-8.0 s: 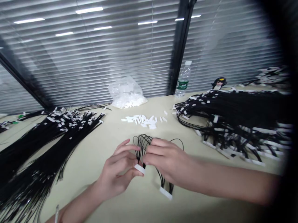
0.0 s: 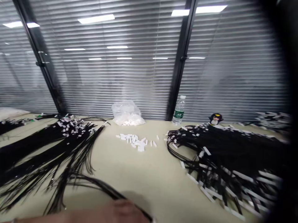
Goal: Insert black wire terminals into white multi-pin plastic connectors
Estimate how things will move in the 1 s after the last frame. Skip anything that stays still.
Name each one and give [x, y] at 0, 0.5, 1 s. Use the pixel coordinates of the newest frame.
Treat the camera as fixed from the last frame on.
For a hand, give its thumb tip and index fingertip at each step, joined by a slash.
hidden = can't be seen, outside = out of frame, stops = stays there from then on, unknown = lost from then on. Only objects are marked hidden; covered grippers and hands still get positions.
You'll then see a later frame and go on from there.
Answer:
bundle of black wires with white plugs: [109, 190] [104, 204] [104, 204]
left hand: outside [100, 156]/[107, 148] [110, 136]/[111, 128]

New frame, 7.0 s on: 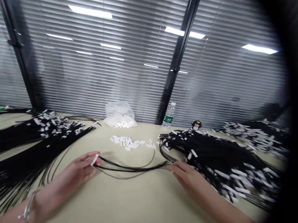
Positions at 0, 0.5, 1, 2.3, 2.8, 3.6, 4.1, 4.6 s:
bundle of black wires with white plugs: [130, 168] [152, 166] [143, 169] [143, 171] [141, 172] stops
white multi-pin connector: [163, 166] [124, 166] [116, 171] [114, 175] [110, 166] [110, 166] [110, 166] [108, 170]
left hand: [97, 158]/[101, 153] [117, 170]/[122, 161] [114, 174]/[118, 167] [115, 177]/[117, 175] [110, 169]/[112, 164] [111, 171]/[113, 165] [112, 171]/[113, 163] [109, 171]/[113, 168]
right hand: [183, 174]/[168, 170] [127, 157]/[125, 158] [119, 164]/[117, 162] [117, 169]/[117, 168] [122, 166]/[123, 171] [122, 168]/[121, 172] [122, 169]/[120, 173] [121, 171]/[120, 173]

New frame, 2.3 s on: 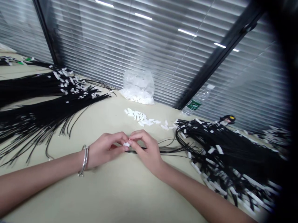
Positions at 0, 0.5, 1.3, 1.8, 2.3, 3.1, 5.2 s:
bundle of black wires with white plugs: [161, 150] [156, 150] [159, 151] [159, 152] [158, 152] [157, 152] [154, 152]
white multi-pin connector: [127, 144] [122, 135] [123, 135] [123, 135] [121, 138] [121, 139] [124, 135]
left hand: [128, 147]/[129, 145] [123, 138]/[126, 133] [124, 140]/[126, 135] [125, 140]/[127, 133] [121, 140]/[126, 138] [120, 140]/[124, 138] [126, 142]/[124, 133]
right hand: [131, 140]/[131, 139] [135, 138]/[135, 143] [136, 141]/[133, 143] [135, 141]/[132, 144] [134, 142]/[132, 144] [132, 144]/[130, 143] [169, 135]/[162, 132]

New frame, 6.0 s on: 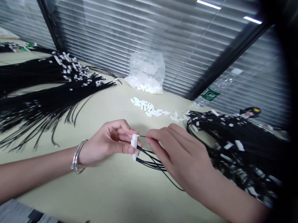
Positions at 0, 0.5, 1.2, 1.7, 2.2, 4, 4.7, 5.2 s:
bundle of black wires with white plugs: [159, 164] [154, 166] [167, 164] [165, 158] [165, 156] [162, 155] [163, 154] [159, 160]
white multi-pin connector: [134, 141] [136, 145] [134, 141] [133, 137] [133, 135] [131, 133] [130, 132] [132, 136]
left hand: [135, 150]/[134, 137] [135, 153]/[137, 141] [135, 148]/[135, 138] [135, 144]/[132, 136] [135, 142]/[131, 133] [133, 140]/[130, 131] [133, 139]/[130, 129] [135, 144]/[131, 135]
right hand: [153, 143]/[149, 144] [147, 149]/[144, 147] [178, 104]/[168, 114] [151, 124]/[148, 119] [165, 135]/[180, 145] [179, 129]/[175, 129] unknown

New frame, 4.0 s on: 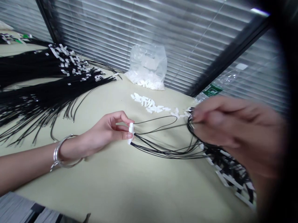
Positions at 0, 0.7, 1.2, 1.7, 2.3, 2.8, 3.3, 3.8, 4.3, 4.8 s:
bundle of black wires with white plugs: [164, 151] [164, 150] [160, 155] [157, 155] [157, 155] [154, 157] [150, 155] [150, 157] [149, 156] [164, 160]
white multi-pin connector: [131, 128] [130, 127] [133, 132] [133, 132] [133, 133] [134, 135] [134, 136] stops
left hand: [134, 135]/[130, 126] [134, 135]/[130, 125] [135, 139]/[132, 130] [135, 140]/[131, 131] [135, 141]/[133, 129] [135, 142]/[134, 131] [136, 143]/[136, 135] [136, 144]/[137, 134] [135, 143]/[137, 134] [133, 145]/[136, 135]

